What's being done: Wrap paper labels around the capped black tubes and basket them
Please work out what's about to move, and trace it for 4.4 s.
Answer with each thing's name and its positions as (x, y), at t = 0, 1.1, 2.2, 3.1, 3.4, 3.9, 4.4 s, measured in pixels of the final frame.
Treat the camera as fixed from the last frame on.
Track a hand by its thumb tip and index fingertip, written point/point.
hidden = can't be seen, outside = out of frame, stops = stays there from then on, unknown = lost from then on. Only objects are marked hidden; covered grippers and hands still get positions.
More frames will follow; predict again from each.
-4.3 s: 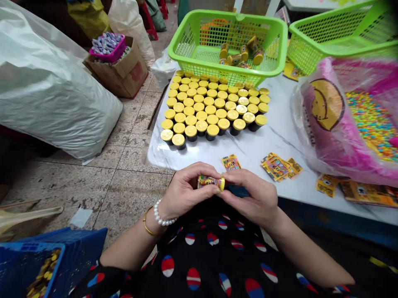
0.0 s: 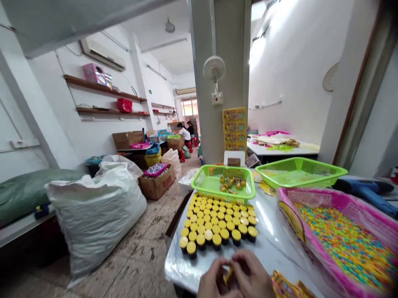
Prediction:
black tube with yellow cap: (192, 250) (192, 250) (196, 252) (195, 261) (202, 267) (203, 262) (204, 267)
orange printed label sleeve: (228, 274) (208, 281) (174, 275) (178, 274) (178, 272) (188, 267) (191, 268)
left hand: (241, 286)/(231, 267) (205, 287)/(201, 286) (170, 269)/(172, 279) (175, 267)/(178, 277) (177, 266)/(179, 274) (189, 264)/(189, 269) (190, 264)/(190, 270)
right hand: (234, 258)/(233, 263) (209, 282)/(208, 282) (191, 258)/(193, 252) (193, 266)/(191, 259) (199, 270)/(197, 258) (202, 264)/(202, 252) (203, 269)/(204, 258)

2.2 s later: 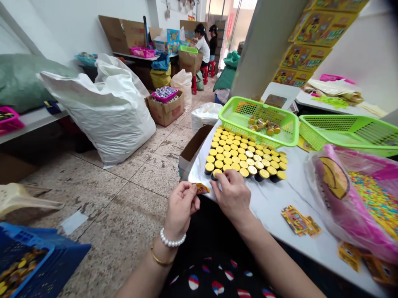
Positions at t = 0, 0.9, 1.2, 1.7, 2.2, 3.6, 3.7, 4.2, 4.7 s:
black tube with yellow cap: (217, 175) (216, 181) (220, 185) (231, 185) (229, 187) (226, 193) (226, 194) (230, 197) (232, 198)
orange printed label sleeve: (201, 189) (203, 187) (203, 186) (214, 185) (218, 186) (223, 191) (224, 193) (229, 196) (232, 198)
left hand: (198, 184)/(196, 190) (200, 183)/(200, 189) (202, 183)/(201, 187) (216, 184)/(213, 187) (218, 185)/(214, 188) (228, 198)/(225, 188) (230, 200)/(227, 189) (235, 203)/(234, 193) (238, 204)/(239, 196)
right hand: (214, 179)/(216, 176) (216, 186)/(213, 180) (219, 189)/(218, 180) (233, 188)/(232, 179) (230, 191)/(231, 183) (234, 201)/(234, 191) (236, 204)/(234, 195) (237, 207)/(238, 193) (239, 207)/(238, 196)

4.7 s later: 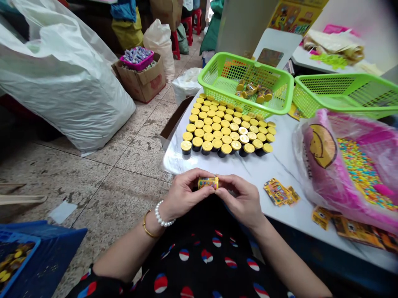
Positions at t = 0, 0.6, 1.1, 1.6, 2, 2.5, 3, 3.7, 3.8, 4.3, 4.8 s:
black tube with yellow cap: (209, 183) (210, 183) (213, 182) (265, 75) hidden hidden hidden hidden hidden hidden hidden
orange printed label sleeve: (208, 183) (209, 183) (212, 182) (264, 73) hidden hidden hidden hidden hidden hidden hidden
orange printed label sleeve: hidden hidden hidden hidden hidden (267, 192) (252, 197) (223, 207) (217, 202) (194, 185) (178, 196)
left hand: (215, 189)/(217, 179) (216, 173)/(213, 182) (216, 185)/(212, 177) (203, 184)/(203, 178) (224, 198)/(224, 197) (255, 209)/(251, 211) (238, 206)/(232, 213) (227, 210)/(221, 215) (218, 208)/(212, 213) (181, 195)/(188, 197) (172, 193)/(172, 192)
right hand: (218, 191)/(216, 180) (215, 191)/(218, 180) (220, 188)/(212, 174) (273, 95)/(276, 87) (273, 185)/(283, 181) (261, 205)/(268, 189) (268, 206)/(276, 193) (229, 207)/(225, 189) (218, 206)/(213, 198) (195, 182)/(193, 191) (181, 193)/(179, 197)

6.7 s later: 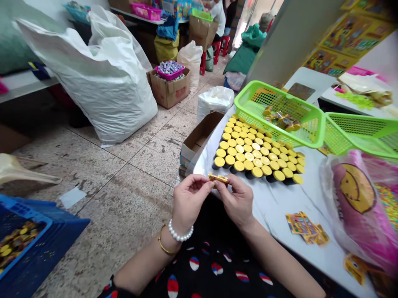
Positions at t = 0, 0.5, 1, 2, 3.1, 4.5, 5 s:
black tube with yellow cap: (218, 163) (218, 163) (219, 163) (259, 208) (272, 222) (265, 209) (267, 205)
orange printed label sleeve: (218, 179) (216, 181) (209, 184) (250, 204) (271, 224) (257, 204) (268, 203)
left hand: (214, 183)/(210, 182) (215, 187)/(210, 184) (206, 185)/(205, 184) (244, 203)/(242, 200) (269, 230)/(269, 216) (260, 199)/(252, 203) (257, 198)/(249, 188)
right hand: (216, 182)/(215, 185) (216, 185)/(214, 189) (221, 170)/(219, 162) (261, 209)/(255, 210) (267, 221)/(264, 221) (279, 222)/(280, 209) (278, 217)/(284, 206)

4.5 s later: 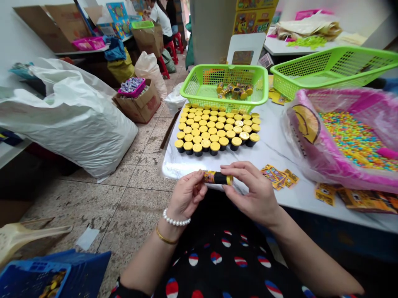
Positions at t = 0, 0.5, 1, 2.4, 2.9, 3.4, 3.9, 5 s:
black tube with yellow cap: (221, 178) (222, 174) (211, 183) (231, 75) hidden hidden hidden hidden
orange printed label sleeve: (210, 177) (216, 172) (208, 182) (229, 74) hidden hidden hidden hidden
orange printed label sleeve: hidden hidden hidden hidden hidden (248, 173) (220, 161) (240, 168)
orange printed label sleeve: hidden hidden hidden hidden hidden hidden (219, 174) (250, 172)
left hand: (207, 172)/(207, 178) (202, 172)/(200, 166) (217, 189)/(213, 177) (197, 174)/(197, 176) (230, 192)/(229, 191) (245, 177)/(242, 177) (214, 171)/(217, 178) (238, 180)/(230, 168)
right hand: (228, 184)/(221, 173) (226, 181)/(226, 169) (226, 190)/(221, 182) (233, 94)/(238, 90) (261, 173)/(260, 166) (248, 175)/(245, 166) (219, 163)/(219, 171) (239, 162)/(240, 159)

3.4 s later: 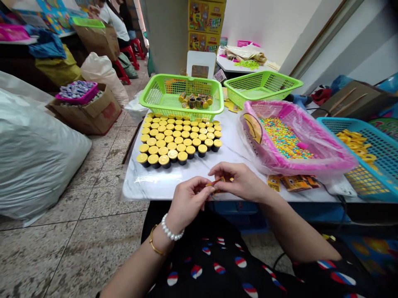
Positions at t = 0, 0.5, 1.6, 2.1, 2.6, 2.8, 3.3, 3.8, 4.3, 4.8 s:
black tube with yellow cap: (182, 158) (182, 158) (182, 158) (182, 158) (182, 158) (182, 158) (182, 158) (182, 158) (182, 161) (181, 168)
orange printed label sleeve: (216, 181) (189, 174) (208, 178) (195, 203) (190, 190) (189, 192) (180, 188) (173, 196) (163, 196) (161, 189)
orange printed label sleeve: hidden (189, 187) (218, 180) (218, 180) (218, 180) (218, 180) (218, 180) (218, 180) hidden hidden
left hand: (214, 186)/(211, 186) (183, 186)/(189, 191) (207, 190)/(200, 179) (190, 197)/(189, 202) (179, 195)/(182, 195) (185, 196)/(185, 198) (179, 193)/(180, 194) (171, 196)/(172, 195) (161, 196)/(163, 205) (161, 187)/(164, 189)
right hand: (216, 183)/(213, 174) (187, 177)/(189, 184) (206, 172)/(208, 169) (190, 200)/(193, 198) (187, 188)/(195, 193) (186, 192)/(191, 196) (188, 189)/(185, 192) (181, 194)/(181, 198) (184, 166)/(182, 160) (181, 172)/(180, 161)

